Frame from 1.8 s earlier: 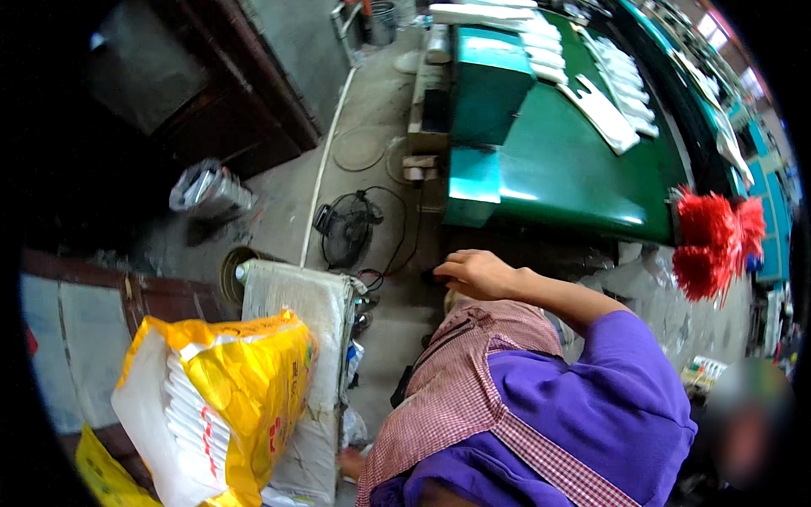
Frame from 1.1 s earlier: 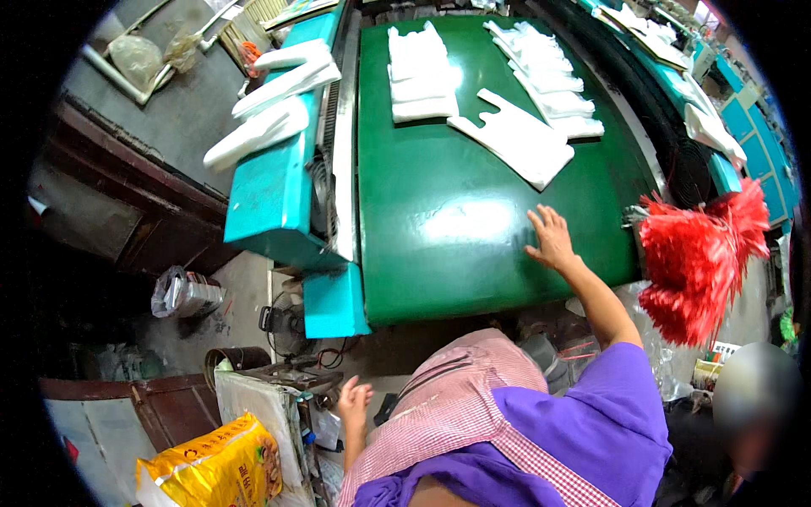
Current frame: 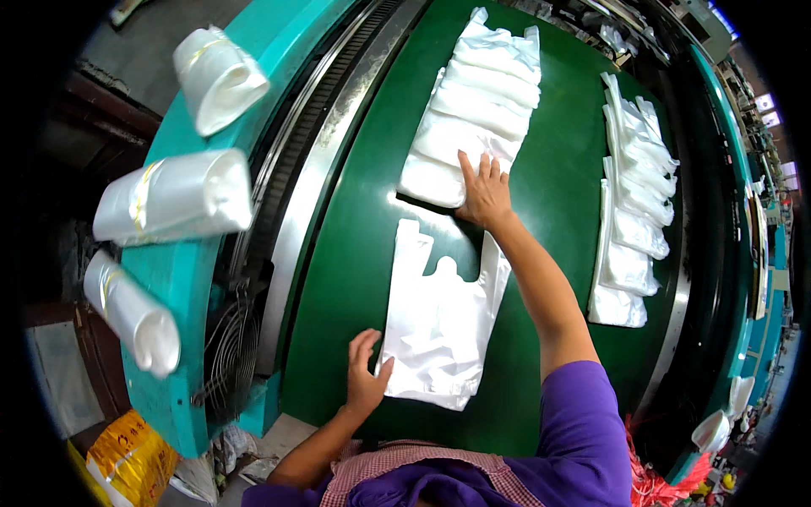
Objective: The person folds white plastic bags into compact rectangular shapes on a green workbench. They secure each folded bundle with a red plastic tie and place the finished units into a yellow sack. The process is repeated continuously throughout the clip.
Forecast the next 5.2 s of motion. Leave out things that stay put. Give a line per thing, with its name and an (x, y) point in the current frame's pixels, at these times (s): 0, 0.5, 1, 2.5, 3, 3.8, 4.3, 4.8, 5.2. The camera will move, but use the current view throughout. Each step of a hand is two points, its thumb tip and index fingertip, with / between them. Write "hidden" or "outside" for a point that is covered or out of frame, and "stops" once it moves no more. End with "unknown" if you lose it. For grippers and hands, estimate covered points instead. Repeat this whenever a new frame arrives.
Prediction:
white plastic bag stack: (440, 327) (440, 327) (440, 327) (465, 313) (455, 373) (416, 475) (414, 462) (423, 472) (431, 455)
white plastic bag stack: (444, 177) (466, 224) (467, 284) stops
left hand: (393, 360)/(379, 332) (431, 268)/(456, 258) (396, 432)/(398, 436) (424, 313)/(431, 291) (390, 362)/(392, 345) (374, 442)/(390, 438) (375, 435)/(389, 432) (416, 424)/(416, 418) (409, 438)/(422, 438)
right hand: (466, 206)/(463, 153) (495, 256)/(480, 228) (487, 121)/(481, 64) (512, 286)/(525, 268) (459, 362)/(461, 359) (439, 449)/(444, 433) (462, 449)/(456, 444) (452, 445)/(448, 439) (435, 419)/(441, 404)

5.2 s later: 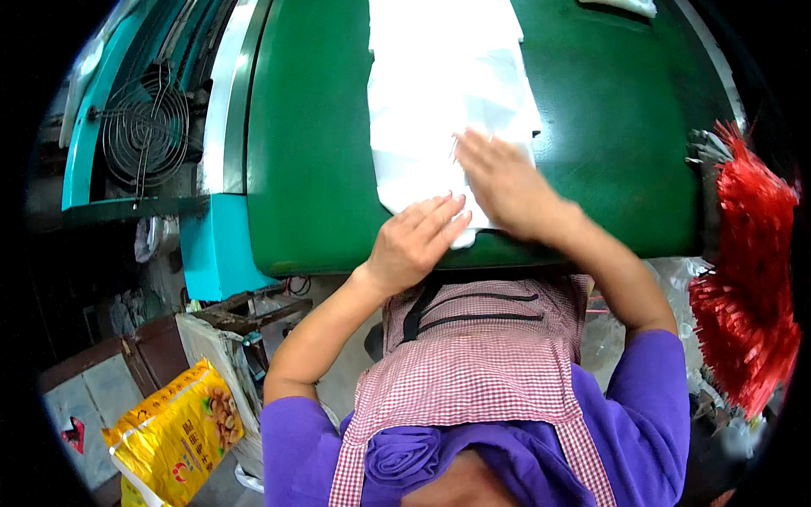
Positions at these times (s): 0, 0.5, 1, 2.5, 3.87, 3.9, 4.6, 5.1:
white plastic bag stack: (450, 146) (452, 130) (460, 208) (439, 236) (412, 238) (416, 241) (369, 201) (394, 207)
red plastic tie: hidden hidden hidden hidden hidden hidden (426, 218) (442, 229)
red plastic tie: hidden hidden hidden hidden hidden hidden (619, 122) (668, 69)
red plastic tie: hidden hidden hidden hidden hidden hidden (615, 166) (676, 110)
left hand: (445, 230)/(464, 216) (442, 205)/(456, 176) (409, 244)/(430, 238) (421, 240)/(420, 219) (388, 244)/(400, 218) (391, 247)/(404, 220) (346, 206)/(359, 182) (377, 216)/(386, 189)
right hand: (475, 184)/(467, 146) (473, 218)/(469, 168) (501, 209)/(477, 179) (641, 136)/(625, 134) (694, 218)/(684, 209) (669, 209)/(657, 205) (629, 59)/(622, 57) (614, 77)/(617, 64)

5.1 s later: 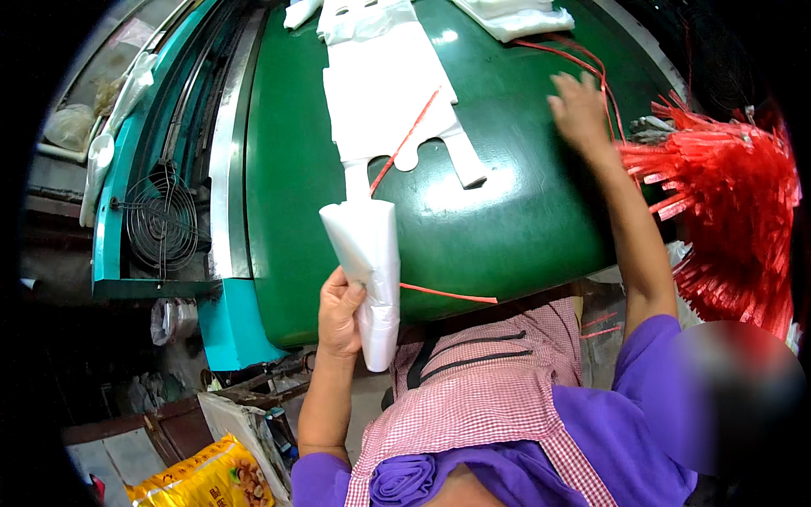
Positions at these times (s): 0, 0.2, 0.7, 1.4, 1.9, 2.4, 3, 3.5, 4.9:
white plastic bag stack: (370, 276) (399, 268) (420, 261) (429, 239) (405, 291) (253, 220) stops
white plastic bag stack: (390, 99) (390, 99) (390, 99) (390, 99) (390, 99) (394, 116) (411, 197) (403, 199) (434, 250)
red plastic tie: (412, 288) (366, 233) (421, 240) (370, 250) (381, 275) (256, 212) stops
left hand: (361, 285)/(367, 262) (387, 275)/(391, 252) (415, 255)/(420, 229) (399, 265)/(395, 265) (331, 243)/(328, 240) (269, 238)/(258, 214) (390, 292)/(396, 282) (419, 289)/(436, 268) (401, 264)/(415, 251)
right hand: (550, 108)/(551, 94) (435, 272)/(424, 260) (425, 233)/(418, 256) (400, 250)/(391, 250) (413, 293)/(381, 261) (398, 189)/(407, 172) (522, 274)/(492, 256) (444, 254)/(431, 235) (479, 266)/(454, 256)

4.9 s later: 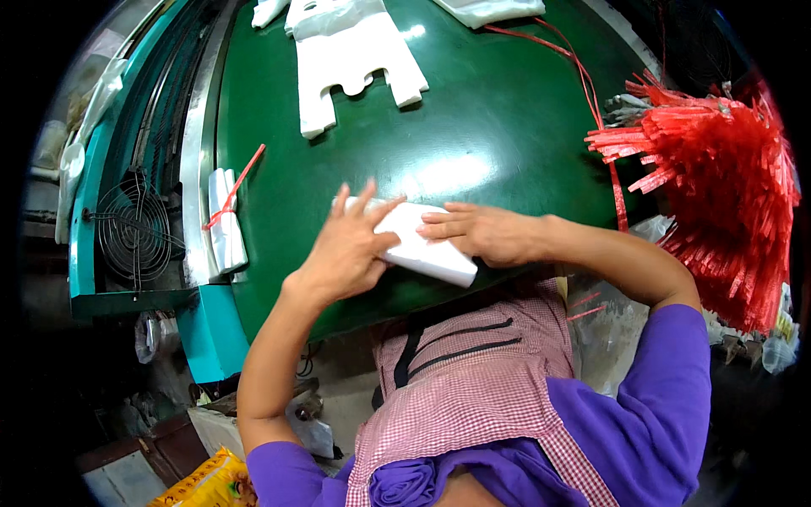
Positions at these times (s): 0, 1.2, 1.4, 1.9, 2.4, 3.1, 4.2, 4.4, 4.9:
white plastic bag stack: (412, 238) (424, 309) (371, 280) (420, 271) (406, 269) (401, 262) (239, 203) stops
white plastic bag stack: (352, 53) (352, 53) (352, 53) (352, 53) (352, 53) (352, 53) (386, 175) (381, 184) (391, 197)
red plastic tie: (579, 66) (479, 205) (421, 316) (395, 259) (397, 254) (395, 273) (236, 199) stops
left hand: (379, 256)/(393, 240) (404, 322)/(416, 300) (359, 300)/(367, 275) (401, 262)/(401, 241) (408, 279)/(401, 278) (396, 304)/(385, 267) (387, 320)/(378, 272) (384, 324)/(375, 281) (360, 309)/(370, 287)
right hand: (459, 251)/(433, 243) (475, 287)/(464, 280) (461, 336)/(447, 333) (423, 268)/(408, 267) (418, 253)/(405, 258) (445, 269)/(412, 214) (429, 244)/(417, 235) (483, 283)/(447, 228) (496, 252)/(468, 235)

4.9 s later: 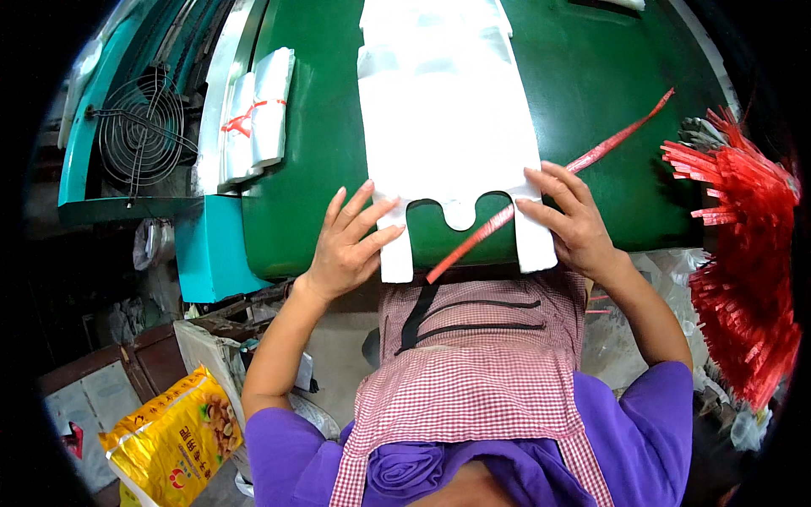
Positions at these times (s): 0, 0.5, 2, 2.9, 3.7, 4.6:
white plastic bag stack: (450, 137) (450, 138) (483, 201) (471, 227) (471, 200) (447, 208)
red plastic tie: (570, 169) (570, 169) (570, 169) (570, 169) (450, 197) (452, 209)
left hand: (383, 250)/(402, 230) (435, 209)/(447, 192) (435, 199)/(450, 188) (453, 230)/(450, 202) (442, 214)/(458, 184) (453, 233)/(450, 229)
right hand: (545, 228)/(525, 201) (463, 198)/(475, 192) (515, 209)/(482, 194) (583, 154)/(578, 124) (495, 260)/(499, 261) (458, 203)/(444, 203)

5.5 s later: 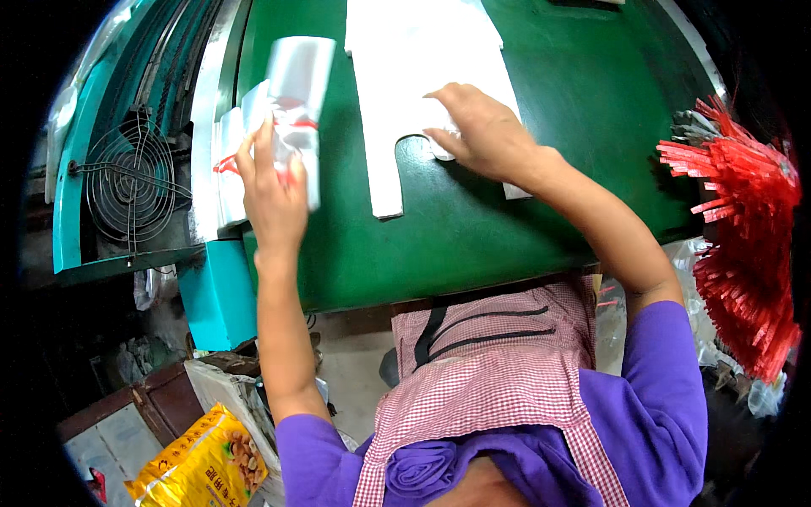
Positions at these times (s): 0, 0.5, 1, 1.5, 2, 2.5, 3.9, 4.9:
white plastic bag stack: (295, 120) (279, 124) stops
white plastic bag stack: (431, 82) (451, 177) (459, 190) (460, 187) (456, 169) (465, 232) (463, 241) (451, 250)
red plastic tie: (298, 124) (280, 116) stops
left hand: (295, 163)/(280, 129) (411, 323)/(422, 275) (418, 258)/(420, 243) (456, 294)/(473, 277) (444, 241)/(457, 210) (422, 270)/(441, 249) (446, 256)/(443, 229) (424, 236)/(428, 215)
right hand: (430, 133)/(430, 95) (517, 283)/(497, 231) (537, 282)/(529, 272) (497, 263)/(489, 243) (488, 253)/(477, 205) (520, 194)/(492, 167) (682, 204)/(663, 184) (453, 252)/(449, 245)

